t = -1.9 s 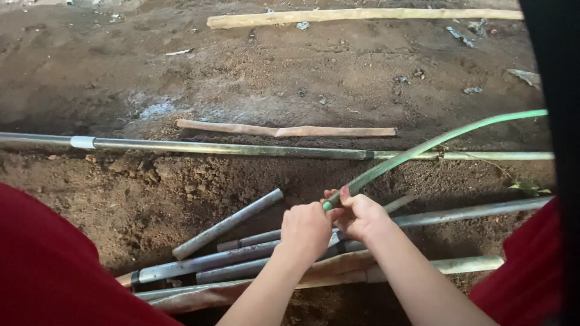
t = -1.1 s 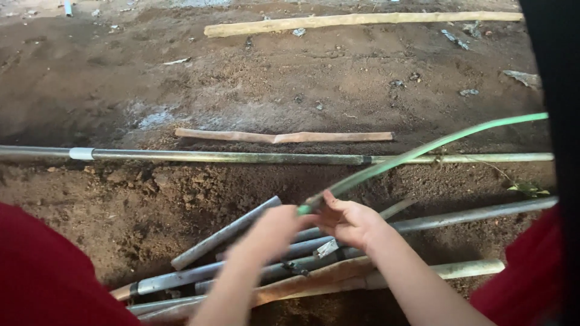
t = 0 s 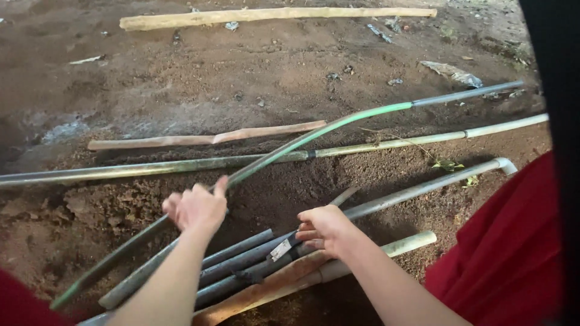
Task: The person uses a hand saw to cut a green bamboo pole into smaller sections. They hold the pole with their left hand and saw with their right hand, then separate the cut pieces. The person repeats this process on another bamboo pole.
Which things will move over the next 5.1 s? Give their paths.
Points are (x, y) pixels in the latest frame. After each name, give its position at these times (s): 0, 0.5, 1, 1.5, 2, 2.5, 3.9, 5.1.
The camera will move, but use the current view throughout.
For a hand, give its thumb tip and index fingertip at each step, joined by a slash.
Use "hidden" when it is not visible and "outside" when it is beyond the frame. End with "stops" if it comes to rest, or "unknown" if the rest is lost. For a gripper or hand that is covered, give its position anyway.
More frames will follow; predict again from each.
green hose-like pole with grey pipe end: (285, 149) (231, 183) (236, 175) (246, 178) (199, 209) (255, 255) (251, 214) (271, 221)
small hand saw with thin blade: (322, 215) (322, 215) (322, 215) (322, 215) (322, 215) (318, 225) (334, 189) (342, 152)
left hand: (225, 179)/(202, 196) (45, 229)/(49, 276) (218, 209)/(188, 198) (214, 204)/(210, 196) (90, 278)/(72, 260) (279, 242)/(266, 249) (225, 202)/(216, 222) (272, 233)/(260, 230)
right hand: (300, 216)/(306, 218) (300, 223)/(296, 228) (299, 241)/(292, 250) (285, 250)/(279, 246) (286, 235)/(312, 216) (296, 233)/(323, 215) (333, 200)/(323, 208) (331, 186)/(325, 183)

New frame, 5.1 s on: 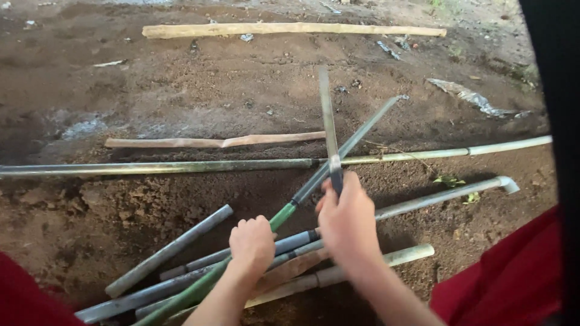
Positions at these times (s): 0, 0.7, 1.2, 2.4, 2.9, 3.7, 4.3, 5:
green hose-like pole with grey pipe end: (272, 224) (266, 198) (262, 203) (252, 210) (255, 211) (264, 221) (268, 228) (256, 204)
small hand saw with thin blade: (333, 156) (298, 220) (292, 225) (282, 225) (286, 219) (354, 174) (312, 175) (291, 227)
left hand: (273, 236)/(261, 232) (265, 202)/(261, 201) (262, 211)/(259, 205) (251, 222)/(248, 210) (256, 216)/(252, 212) (262, 229)/(265, 221) (264, 239)/(267, 230) (262, 208)/(257, 203)
right hand: (329, 190)/(324, 188) (307, 261)/(312, 250) (302, 266)/(306, 264) (293, 265)/(297, 253) (298, 260)/(299, 253) (345, 189)/(342, 191) (305, 209)/(308, 217) (300, 268)/(301, 263)

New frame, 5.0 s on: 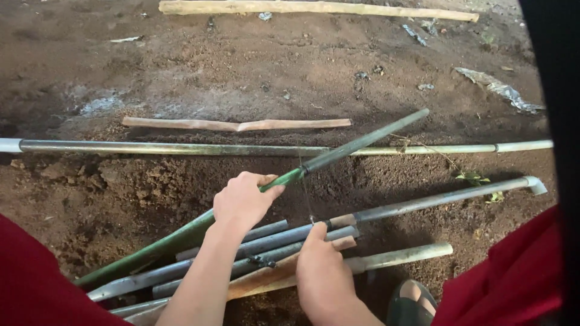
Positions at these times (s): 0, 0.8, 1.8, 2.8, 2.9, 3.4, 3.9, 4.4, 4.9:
green hose-like pole with grey pipe end: (272, 185) (275, 192) (283, 187) (291, 209) (292, 214) (293, 213) (292, 212) (284, 200) (286, 199)
small hand saw with thin blade: (310, 210) (310, 187) (315, 205) (335, 161) (330, 165) (329, 167) (329, 166) (355, 172) (341, 164)
left hand: (278, 190)/(272, 184) (283, 191)/(277, 188) (291, 190)/(282, 185) (296, 219)/(289, 207) (296, 228)/(289, 213) (296, 226)/(287, 213) (296, 224)/(288, 210) (284, 204)/(282, 197) (286, 205)/(283, 199)
right hand: (314, 252)/(315, 246) (311, 218)/(312, 219) (319, 243)/(324, 241) (324, 191)/(331, 202) (327, 194)/(331, 206) (327, 192)/(330, 205) (326, 196)/(330, 205) (343, 197)/(342, 209) (318, 191)/(327, 198)

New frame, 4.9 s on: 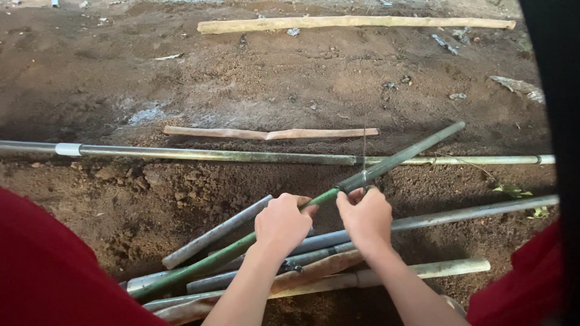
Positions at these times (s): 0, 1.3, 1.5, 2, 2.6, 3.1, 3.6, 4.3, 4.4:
green hose-like pole with grey pipe end: (310, 205) (306, 191) (306, 186) (307, 185) (308, 192) (309, 190) (305, 186) (310, 187) (311, 186)
small hand saw with thin blade: (364, 172) (404, 168) (354, 191) (334, 212) (341, 185) stops
left hand: (311, 210)/(307, 204) (310, 194)/(307, 192) (302, 190)/(299, 188) (303, 188)/(298, 187) (307, 194)/(302, 194) (308, 193)/(303, 192) (301, 188)/(298, 188) (306, 189)/(303, 189) (306, 188)/(302, 188)
right hand: (341, 198)/(350, 205) (390, 203)/(398, 194) (344, 207)/(341, 211) (323, 240)/(327, 239) (335, 227)/(341, 213) (338, 234)/(343, 221) (340, 220)/(345, 211) (344, 221)/(350, 218) (343, 222)/(350, 217)

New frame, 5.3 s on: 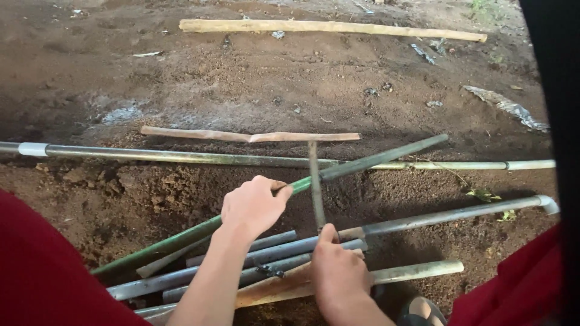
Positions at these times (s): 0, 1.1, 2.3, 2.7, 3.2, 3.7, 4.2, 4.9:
green hose-like pole with grey pipe end: (290, 189) (287, 181) (264, 216) (260, 205) (258, 206) (268, 211) stops
small hand saw with thin blade: (319, 213) (346, 181) (310, 239) (309, 221) (309, 228) (301, 211) (296, 206) (301, 212)
left hand: (285, 191)/(283, 192) (295, 191)/(279, 188) (272, 219)/(257, 220) (270, 208)/(253, 206) (268, 211)/(254, 210) (278, 216)/(262, 214) (276, 212)/(257, 210) (278, 215)/(259, 214)
right hand: (330, 253)/(333, 249) (340, 201)/(344, 206) (325, 284)/(326, 275) (317, 242)/(321, 259) (332, 261)/(325, 268) (313, 248)/(314, 242) (306, 243)/(309, 240) (312, 252)/(312, 243)

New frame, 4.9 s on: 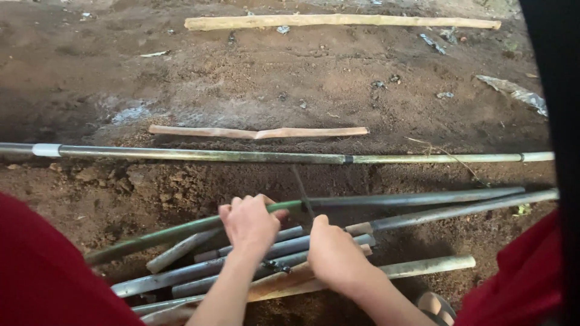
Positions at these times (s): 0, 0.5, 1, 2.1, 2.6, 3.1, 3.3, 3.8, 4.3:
green hose-like pole with grey pipe end: (274, 208) (275, 207) (280, 201) (287, 203) (288, 202) (277, 200) (283, 194) (280, 188) (280, 190)
small hand saw with thin blade: (310, 210) (312, 205) (330, 199) (315, 218) (322, 214) (341, 198) (352, 190) (323, 187) (311, 195)
left hand: (287, 213)/(268, 213) (287, 209)/(272, 213) (285, 205)/(279, 203) (294, 205)/(279, 208) (299, 202)/(281, 206) (286, 202)/(275, 201) (291, 198)/(282, 196) (293, 192)/(277, 188) (292, 193)/(279, 191)
right hand: (322, 250)/(322, 241) (317, 221)/(318, 228) (325, 210)/(316, 219) (322, 249)/(325, 249) (332, 247)/(335, 241) (330, 204)/(322, 215) (343, 199)/(334, 211) (319, 199)/(328, 207) (307, 202)/(321, 182)

